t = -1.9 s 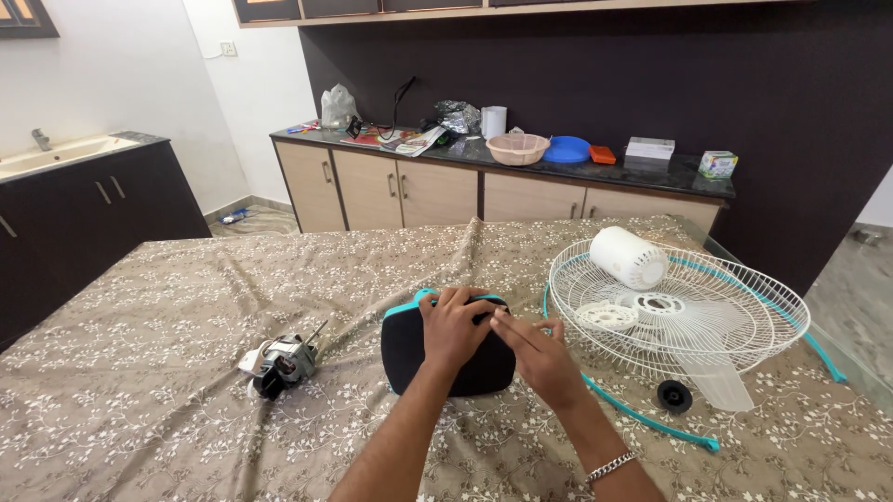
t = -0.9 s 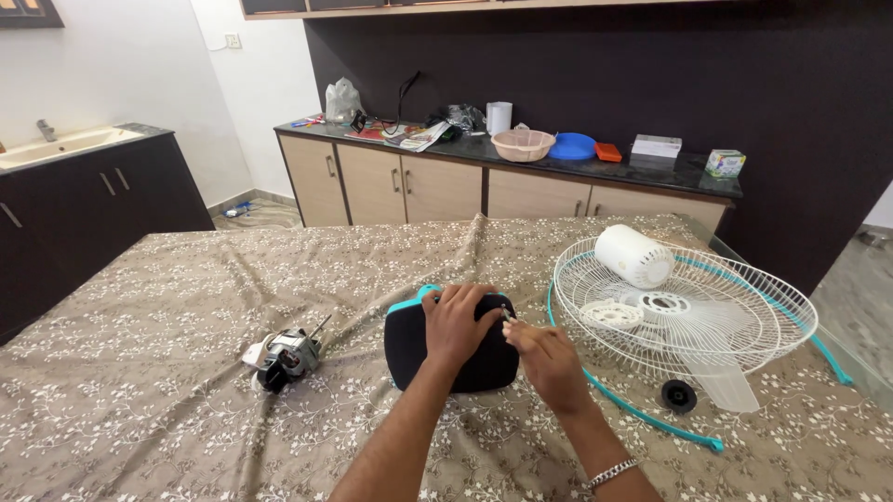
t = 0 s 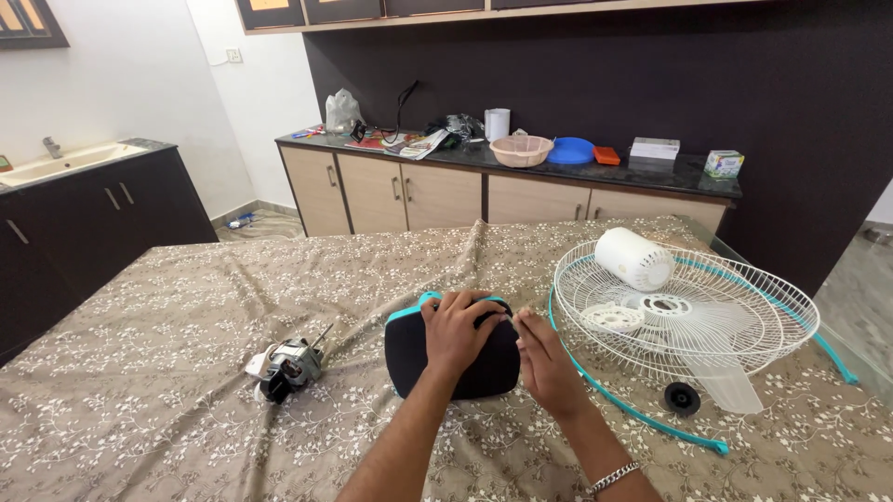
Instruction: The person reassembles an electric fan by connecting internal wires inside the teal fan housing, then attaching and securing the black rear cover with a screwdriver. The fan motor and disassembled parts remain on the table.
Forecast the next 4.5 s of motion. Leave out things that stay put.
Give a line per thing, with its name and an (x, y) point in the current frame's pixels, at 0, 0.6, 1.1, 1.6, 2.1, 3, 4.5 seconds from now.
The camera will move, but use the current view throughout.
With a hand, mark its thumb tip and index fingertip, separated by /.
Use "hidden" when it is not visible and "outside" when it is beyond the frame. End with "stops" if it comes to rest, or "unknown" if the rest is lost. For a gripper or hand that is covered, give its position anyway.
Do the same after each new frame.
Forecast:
teal fan housing with black cover: (451, 350) (450, 350) (450, 350) (450, 349) (450, 347) (450, 344) (424, 329)
green-handled screwdriver: (506, 327) (505, 327) (508, 328) (556, 321) (547, 383) (539, 372) (506, 376)
left hand: (500, 316)/(498, 310) (499, 316)/(500, 311) (500, 316)/(499, 310) (501, 316)/(499, 311) (459, 313)/(448, 297) (402, 350)/(389, 350) (430, 353)/(431, 348)
right hand: (519, 343)/(511, 320) (506, 344)/(503, 330) (510, 344)/(507, 332) (543, 311)/(535, 313) (534, 400)/(544, 398) (531, 389)/(540, 385) (483, 379)/(489, 370)

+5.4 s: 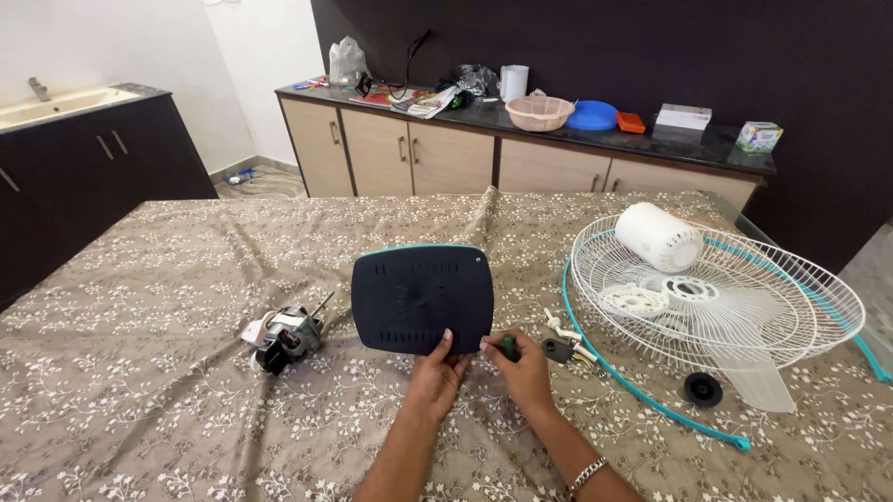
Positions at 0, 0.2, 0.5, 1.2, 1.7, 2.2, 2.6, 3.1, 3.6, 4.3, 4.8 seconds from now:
left hand: (448, 330)/(445, 320) (448, 330)/(444, 319) (456, 334)/(444, 325) (458, 336)/(448, 326) (454, 333)/(455, 326) (452, 330)/(458, 324) (454, 330)/(457, 325) (454, 330)/(456, 324) (453, 330)/(458, 323) (464, 339)/(455, 327) (464, 336)/(443, 323)
right hand: (486, 343)/(489, 342) (485, 347)/(490, 346) (486, 346)/(492, 347) (489, 345)/(495, 347) (487, 346)/(494, 350) (483, 352)/(484, 339) (482, 352)/(494, 342) (482, 355)/(486, 340) (480, 354)/(489, 341) (522, 335)/(514, 350) (502, 351)/(505, 339)

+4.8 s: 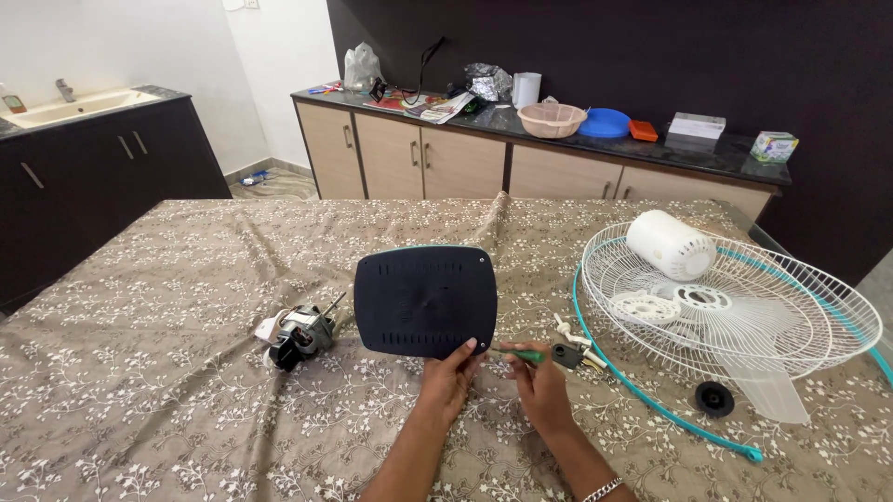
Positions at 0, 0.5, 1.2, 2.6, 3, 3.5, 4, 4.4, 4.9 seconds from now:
green-handled screwdriver: (522, 354) (515, 357) (503, 357) (534, 356) (519, 346) (513, 360) (529, 352) (515, 356) (502, 350)
right hand: (512, 358)/(515, 346) (505, 362)/(513, 350) (496, 359)/(505, 341) (521, 349)/(519, 335) (499, 364)/(529, 306) (498, 365)/(498, 336) (517, 355)/(527, 347) (504, 363)/(518, 352) (499, 370)/(494, 343)

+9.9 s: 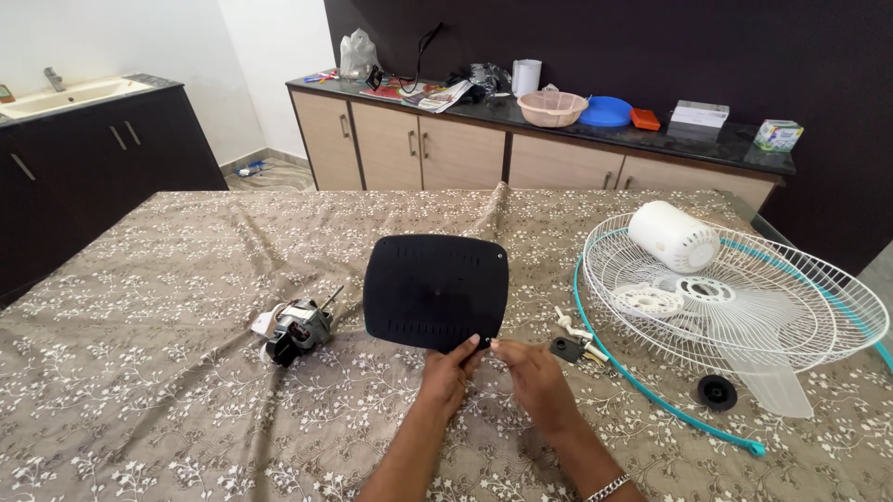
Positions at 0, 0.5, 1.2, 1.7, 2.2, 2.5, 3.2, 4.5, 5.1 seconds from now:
teal fan housing with black cover: (435, 293) (434, 293) (451, 293) (454, 297) (476, 296) (472, 302) (470, 308) (461, 278) (466, 276)
green-handled screwdriver: (500, 349) (498, 353) (564, 332) (566, 344) (554, 366) (545, 364) (518, 358) (491, 339) (493, 343)
left hand: (475, 339)/(459, 327) (475, 339)/(462, 325) (432, 321)/(439, 324) (451, 330)/(419, 323) (461, 332)/(422, 314) (460, 336)/(411, 319) (432, 326)/(407, 303) (450, 330)/(437, 310) (453, 329)/(444, 315)
right hand: (504, 363)/(497, 348) (494, 363)/(503, 350) (549, 326)/(551, 336) (551, 358)/(567, 360) (542, 389)/(555, 386) (540, 383)/(543, 372) (514, 368)/(511, 358) (480, 350)/(475, 349) (480, 349)/(484, 341)

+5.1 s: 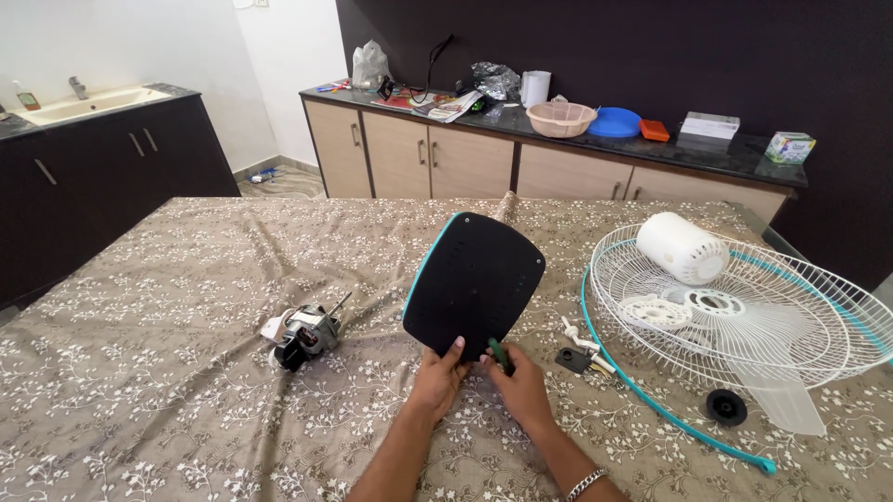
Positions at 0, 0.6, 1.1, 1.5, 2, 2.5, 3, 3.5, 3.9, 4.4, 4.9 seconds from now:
green-handled screwdriver: (500, 354) (493, 362) (526, 356) (501, 363) (502, 371) (500, 370) (499, 372) (496, 372) (489, 363) (485, 368) (480, 369)
right hand: (487, 360)/(491, 352) (483, 368)/(492, 356) (522, 343)/(512, 353) (487, 368)/(486, 354) (486, 372)/(495, 366) (485, 370)/(495, 365) (484, 372)/(493, 364) (480, 376)/(493, 365) (482, 373)/(491, 357) (478, 383)/(475, 369) (473, 387)/(467, 371)

